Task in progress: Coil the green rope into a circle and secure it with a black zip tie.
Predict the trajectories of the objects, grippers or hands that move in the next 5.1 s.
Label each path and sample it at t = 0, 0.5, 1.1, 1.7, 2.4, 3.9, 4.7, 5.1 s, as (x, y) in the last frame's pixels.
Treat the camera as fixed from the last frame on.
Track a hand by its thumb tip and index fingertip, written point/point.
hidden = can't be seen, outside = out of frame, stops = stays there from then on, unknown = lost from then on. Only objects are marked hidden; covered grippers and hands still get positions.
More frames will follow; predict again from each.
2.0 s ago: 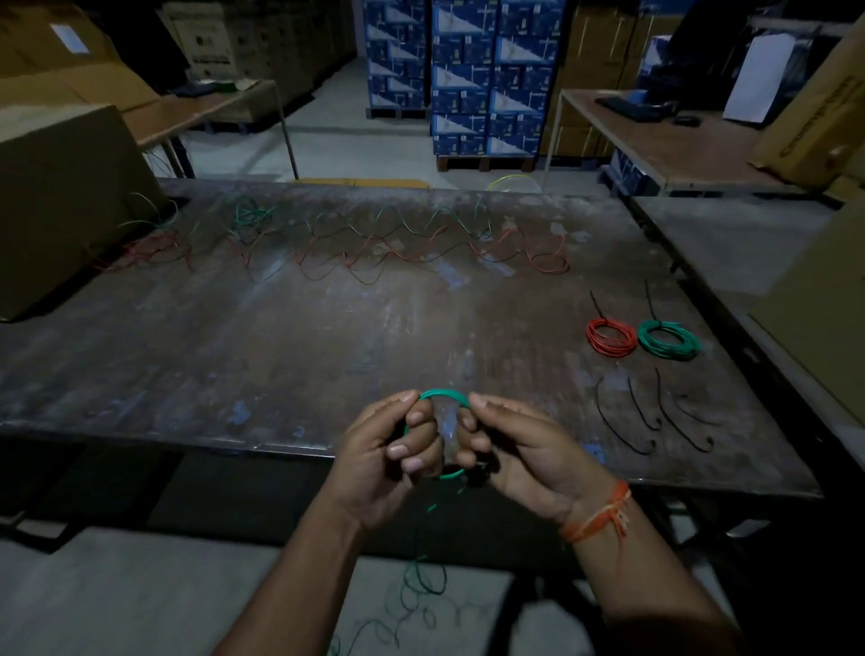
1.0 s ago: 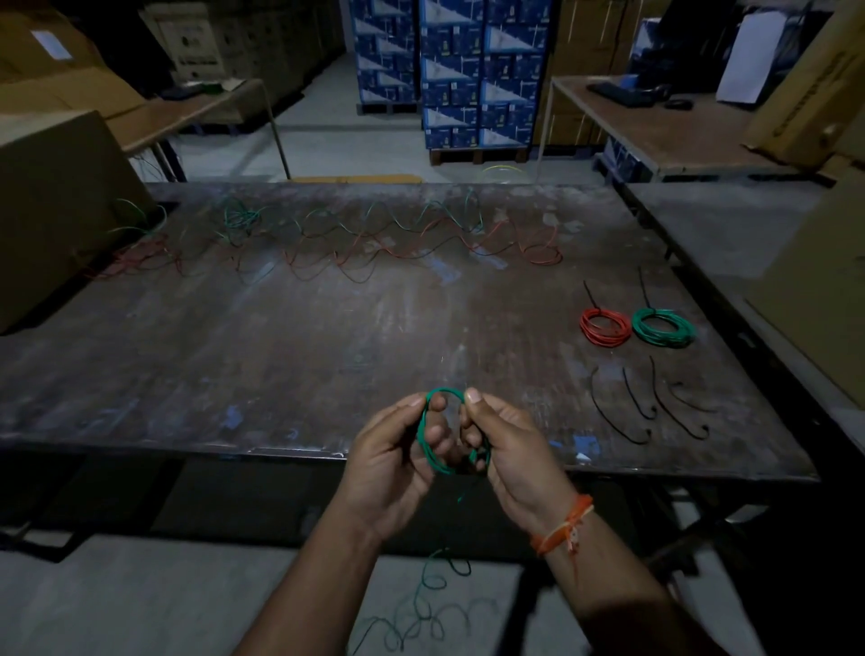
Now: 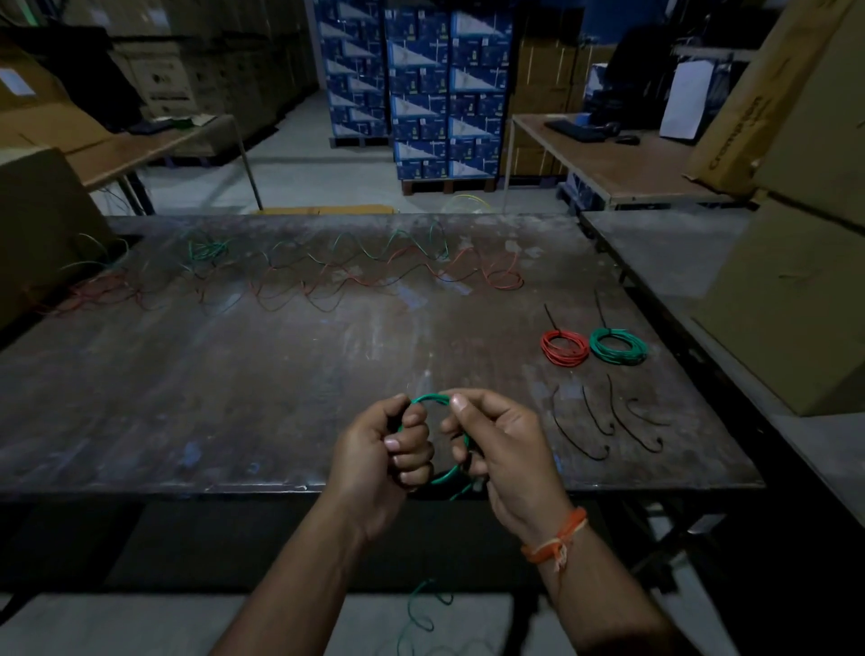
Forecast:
green rope: (435, 440) (451, 441) (478, 439) (430, 411) (471, 499) outside outside (415, 526)
left hand: (406, 401)/(406, 422) (444, 406)/(435, 422) (450, 392)/(455, 413) (408, 385)/(409, 393) (451, 454)/(467, 496) (260, 618)/outside (307, 601)/outside (381, 482)/(366, 517)
right hand: (454, 402)/(442, 408) (466, 389)/(471, 422) (503, 390)/(491, 425) (557, 513)/(563, 520) (507, 467)/(499, 457) (328, 637)/outside (395, 624)/outside (495, 551)/(498, 558)

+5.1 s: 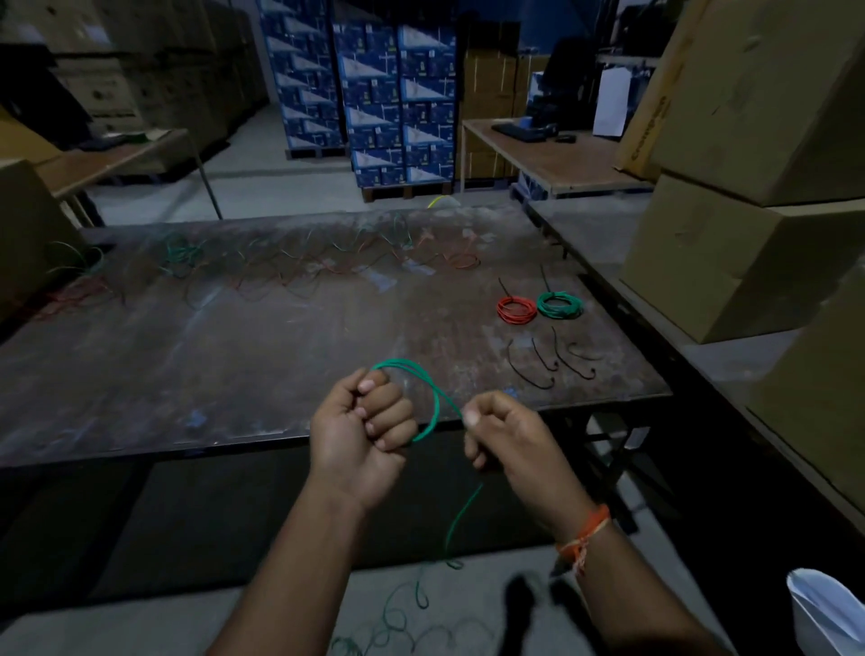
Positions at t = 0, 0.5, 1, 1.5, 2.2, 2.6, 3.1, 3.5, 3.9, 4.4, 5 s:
green rope: (403, 402) (407, 365) (449, 349) (440, 356) (400, 366) (389, 378) (338, 374) (325, 376) (354, 370) (376, 378) (386, 380)
left hand: (375, 373)/(367, 391) (395, 345)/(379, 360) (414, 328)/(431, 339) (421, 324)/(438, 345) (380, 334)/(395, 350) (368, 354)/(377, 359) (309, 352)/(304, 367) (298, 358)/(293, 364) (335, 354)/(345, 360) (356, 351)/(366, 370) (368, 356)/(368, 362)
right hand: (462, 416)/(465, 425) (546, 426)/(550, 430) (512, 364)/(506, 371) (453, 308)/(448, 309) (415, 334)/(411, 360) (406, 346)/(404, 370) (406, 408)/(404, 410) (453, 411)/(448, 404) (388, 384)/(380, 380) (378, 346)/(376, 331) (395, 348)/(405, 369)

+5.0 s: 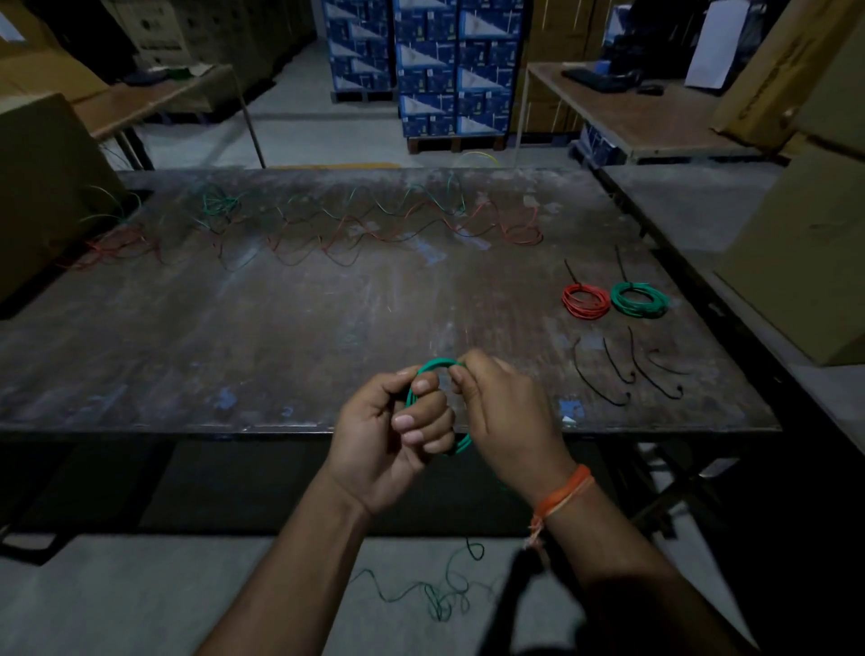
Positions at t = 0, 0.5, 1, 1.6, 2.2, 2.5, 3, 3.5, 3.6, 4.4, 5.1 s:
green rope: (441, 406) (444, 415) (485, 410) (490, 421) (488, 421) (412, 396) (391, 394) (419, 404) (419, 406) (409, 407) (329, 388)
left hand: (419, 372)/(422, 387) (427, 380)/(436, 395) (475, 378)/(489, 400) (475, 390)/(485, 408) (475, 391)/(488, 404) (390, 371)/(389, 367) (366, 365)/(379, 372) (396, 367)/(426, 397) (397, 369)/(420, 400) (373, 369)/(382, 387) (289, 353)/(293, 372)
right hand: (455, 365)/(463, 388) (467, 400)/(456, 397) (495, 391)/(476, 380) (504, 397)/(495, 402) (501, 391)/(495, 407) (496, 468)/(499, 459) (482, 437)/(475, 436) (427, 355)/(416, 349) (429, 356)/(419, 356) (439, 393)/(430, 410) (398, 428)/(388, 433)

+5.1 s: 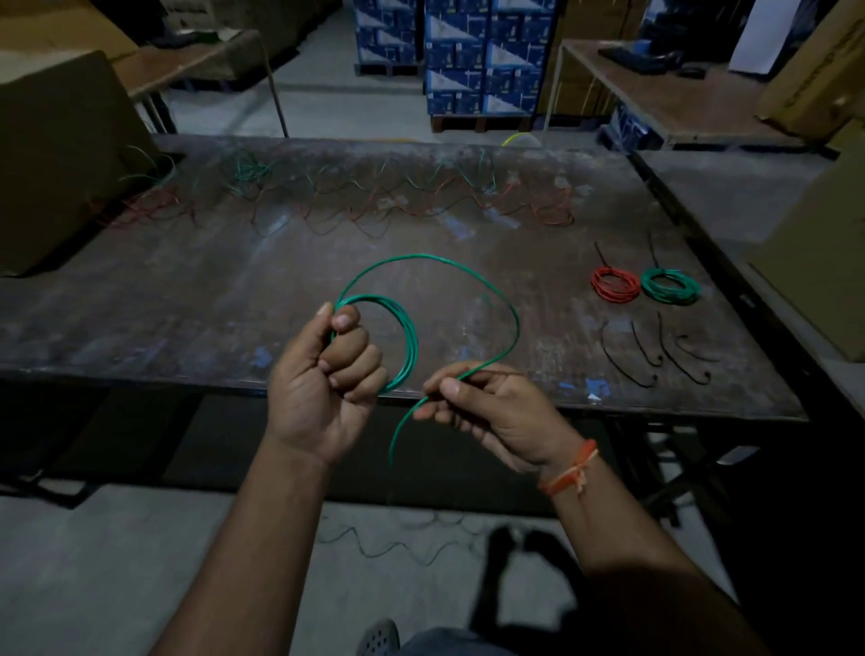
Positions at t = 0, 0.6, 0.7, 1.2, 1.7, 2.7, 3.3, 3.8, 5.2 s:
green rope: (377, 344) (347, 354) (345, 350) (287, 324) (271, 315) (323, 280) (395, 270) (432, 306) (407, 354)
left hand: (341, 307)/(348, 324) (307, 319)/(308, 335) (305, 316)/(305, 334) (257, 296)/(251, 305) (261, 280)/(275, 299) (272, 230)/(274, 254) (347, 223)/(361, 248) (395, 267)/(416, 299) (390, 306)/(407, 351)
right hand: (439, 387)/(428, 392) (430, 386)/(429, 396) (425, 370)/(422, 378) (433, 392)/(426, 391) (291, 330)/(281, 321) (371, 348)/(373, 364) (485, 332)/(474, 344) (577, 402)/(560, 382) (420, 398)/(398, 374)

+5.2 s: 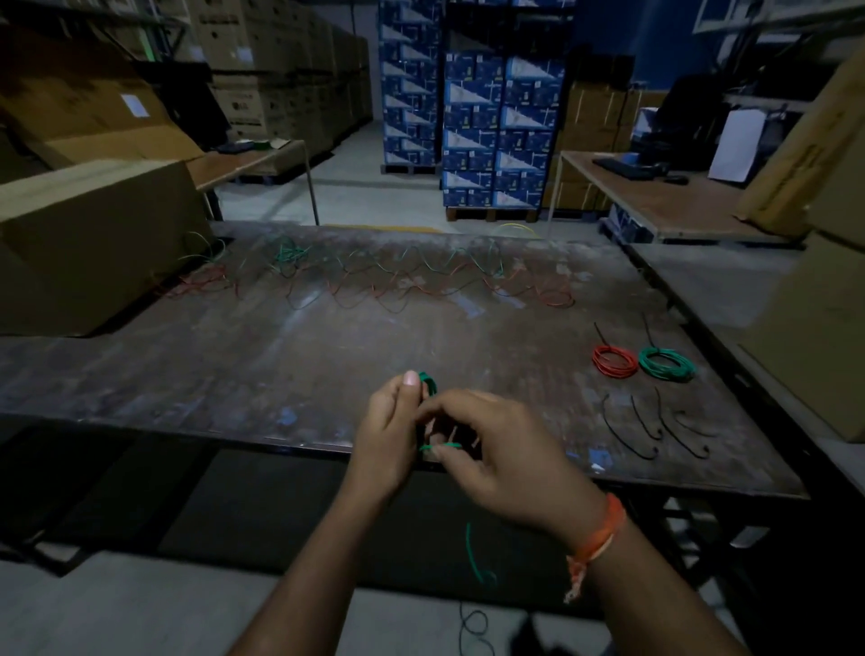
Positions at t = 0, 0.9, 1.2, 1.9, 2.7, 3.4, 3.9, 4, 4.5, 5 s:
green rope: (426, 410) (377, 412) (382, 413) (433, 381) (564, 383) (534, 375) (518, 384) (515, 386) (517, 392) (516, 397)
left hand: (413, 369)/(425, 408) (365, 375)/(364, 401) (372, 376)/(372, 396) (413, 348)/(413, 358) (545, 351)/(560, 375) (522, 348)/(526, 369) (501, 350)/(515, 377) (500, 348)/(507, 373) (504, 346)/(512, 376) (498, 353)/(506, 376)
right hand: (437, 447)/(419, 425) (394, 379)/(387, 401) (404, 378)/(391, 392) (483, 451)/(487, 440) (585, 413)/(580, 410) (545, 363)/(539, 352) (519, 351)/(518, 348) (518, 350)/(516, 344) (531, 347)/(522, 383) (530, 354)/(518, 383)

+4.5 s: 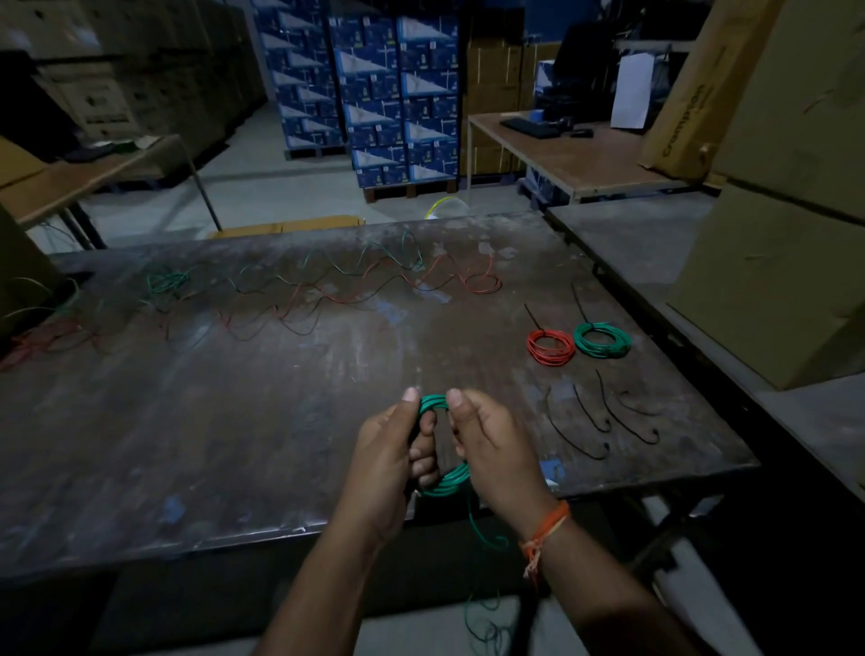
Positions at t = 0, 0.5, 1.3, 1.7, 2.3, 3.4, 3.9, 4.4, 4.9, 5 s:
green rope: (441, 446) (440, 454) (415, 447) (352, 427) (364, 427) (401, 436) (429, 437) (430, 446) (419, 448) (419, 451)
left hand: (416, 389)/(431, 427) (410, 401)/(422, 432) (378, 403)/(388, 432) (311, 401)/(314, 421) (341, 390)/(355, 408) (372, 393)/(390, 425) (401, 395)/(428, 425) (410, 403)/(431, 440) (387, 400)/(394, 434) (387, 401)/(395, 435)
right hand: (448, 386)/(447, 430) (449, 394)/(441, 431) (451, 410)/(437, 434) (468, 471)/(467, 470) (403, 467)/(394, 460) (419, 390)/(410, 383) (436, 370)/(425, 421) (445, 396)/(437, 431) (432, 404)/(423, 440) (431, 410)/(422, 441)

